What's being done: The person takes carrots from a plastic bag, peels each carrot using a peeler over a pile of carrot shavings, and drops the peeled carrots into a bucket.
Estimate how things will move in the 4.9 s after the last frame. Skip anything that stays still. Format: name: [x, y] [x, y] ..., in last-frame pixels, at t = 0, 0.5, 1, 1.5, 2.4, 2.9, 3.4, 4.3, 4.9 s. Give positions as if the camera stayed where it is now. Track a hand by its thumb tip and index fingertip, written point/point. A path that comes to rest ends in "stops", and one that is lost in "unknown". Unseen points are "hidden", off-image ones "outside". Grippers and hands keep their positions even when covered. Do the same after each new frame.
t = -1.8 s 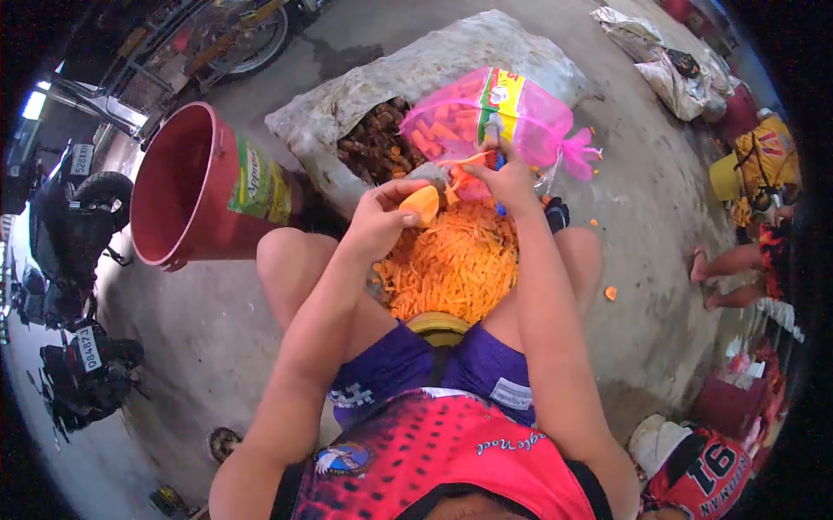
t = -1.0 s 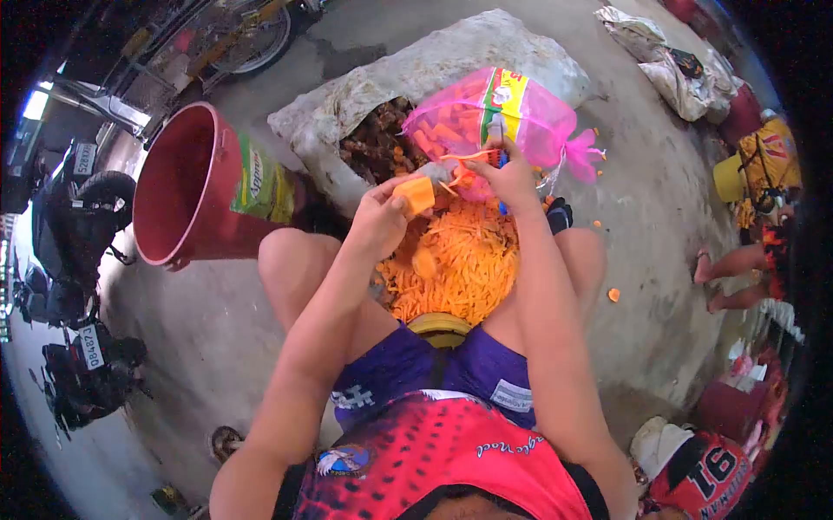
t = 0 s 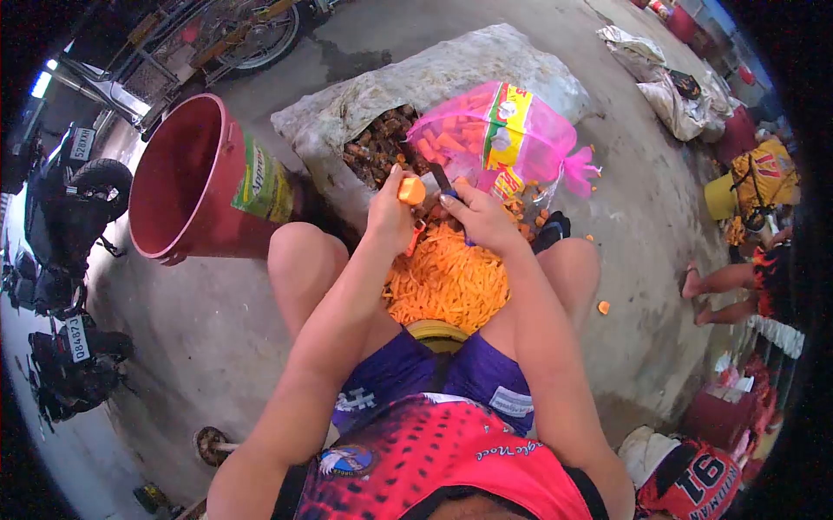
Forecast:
thick carrot piece: [411, 191] [426, 190] [415, 181] [425, 191] [432, 195] [430, 191] [407, 212] [295, 158] [358, 136]
blue-handled knife: [449, 194] [444, 195] [442, 196] [457, 195] [448, 196] [439, 204] [420, 229] [442, 263] [477, 189]
left hand: [395, 167]/[412, 178] [411, 164]/[424, 172] [413, 166]/[400, 168] [420, 189]/[425, 176] [419, 169]/[429, 176] [400, 167]/[423, 182] [368, 189]/[394, 202] [273, 160]/[277, 165] [342, 99]/[340, 94]
right hand: [442, 202]/[444, 199] [418, 206]/[432, 197] [423, 198]/[441, 215] [428, 212]/[444, 195] [419, 214]/[436, 202] [419, 201]/[435, 217] [398, 220]/[413, 244] [436, 214]/[437, 267] [458, 183]/[450, 184]

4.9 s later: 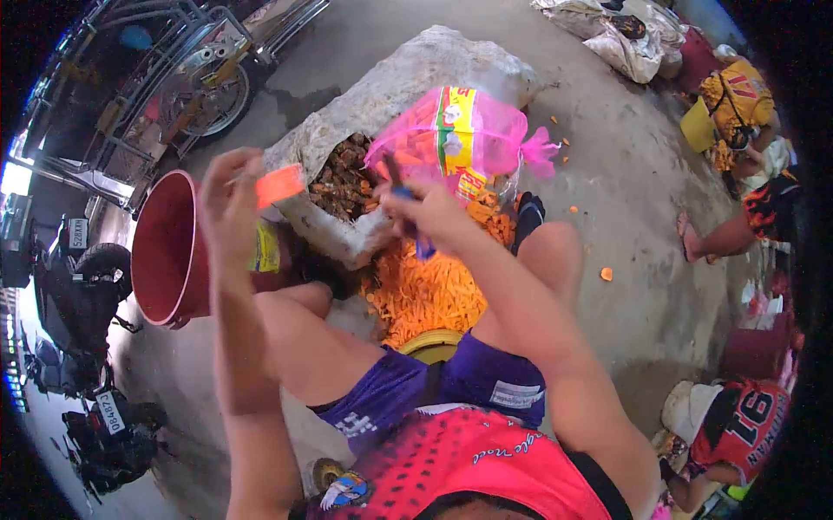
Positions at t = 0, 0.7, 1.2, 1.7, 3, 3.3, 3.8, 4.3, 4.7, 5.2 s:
slender carrot piece: hidden hidden hidden [366, 196] [385, 224] [387, 232] [379, 233] [385, 236] stops
orange-red vegetable peeler: hidden [484, 132] [467, 134] [413, 204] [403, 220] [418, 192] [404, 211] [417, 192] [412, 204] [413, 202]
blue-handled knife: [405, 198] [509, 131] [473, 124] [422, 183] [426, 202] [448, 176] [428, 195] [447, 173] [440, 188] [440, 187]
left hand: [253, 161]/[254, 156] [442, 197]/[442, 192] [434, 189]/[433, 184] [366, 185]/[377, 194] [379, 205]/[394, 195] [380, 212]/[398, 204] [376, 211]/[393, 203] [377, 212]/[399, 210] stops
right hand: [383, 198]/[382, 201] [501, 132]/[498, 116] [479, 129]/[472, 116] [427, 192]/[417, 181] [405, 224]/[410, 201] [422, 194]/[432, 173] [404, 217]/[409, 192] [418, 196]/[428, 173] [414, 211]/[419, 186] [415, 208]/[419, 181]

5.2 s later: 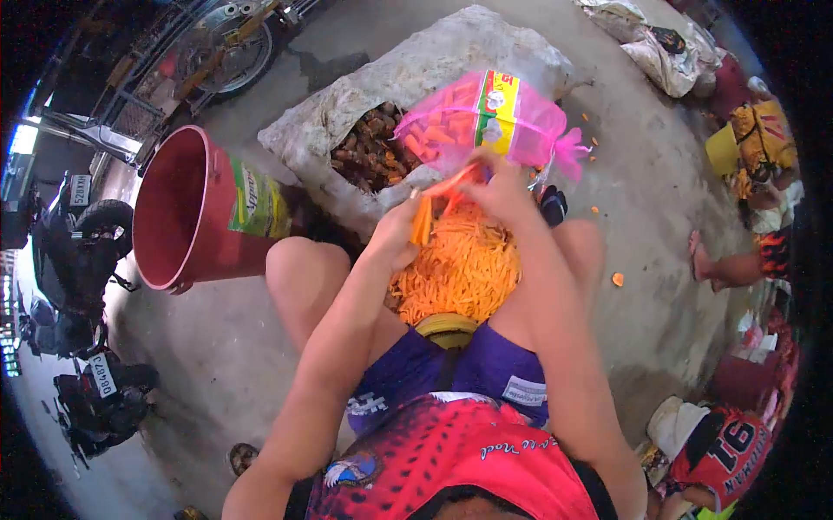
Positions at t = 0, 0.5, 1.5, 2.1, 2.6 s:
slender carrot piece: [422, 220] [417, 218] [421, 226] [413, 201] [267, 174]
orange-red vegetable peeler: [454, 185] [439, 216] [455, 191] hidden hidden
blue-handled knife: [485, 173] [460, 204] [486, 178] [424, 215] hidden
left hand: [416, 191]/[441, 193] [415, 186]/[444, 190] [419, 195]/[444, 202] [394, 175]/[411, 182] [250, 163]/[262, 170]
right hand: [457, 191]/[463, 163] [447, 208]/[451, 182] [461, 189]/[472, 161] [435, 217]/[430, 198] [515, 175]/[514, 160]

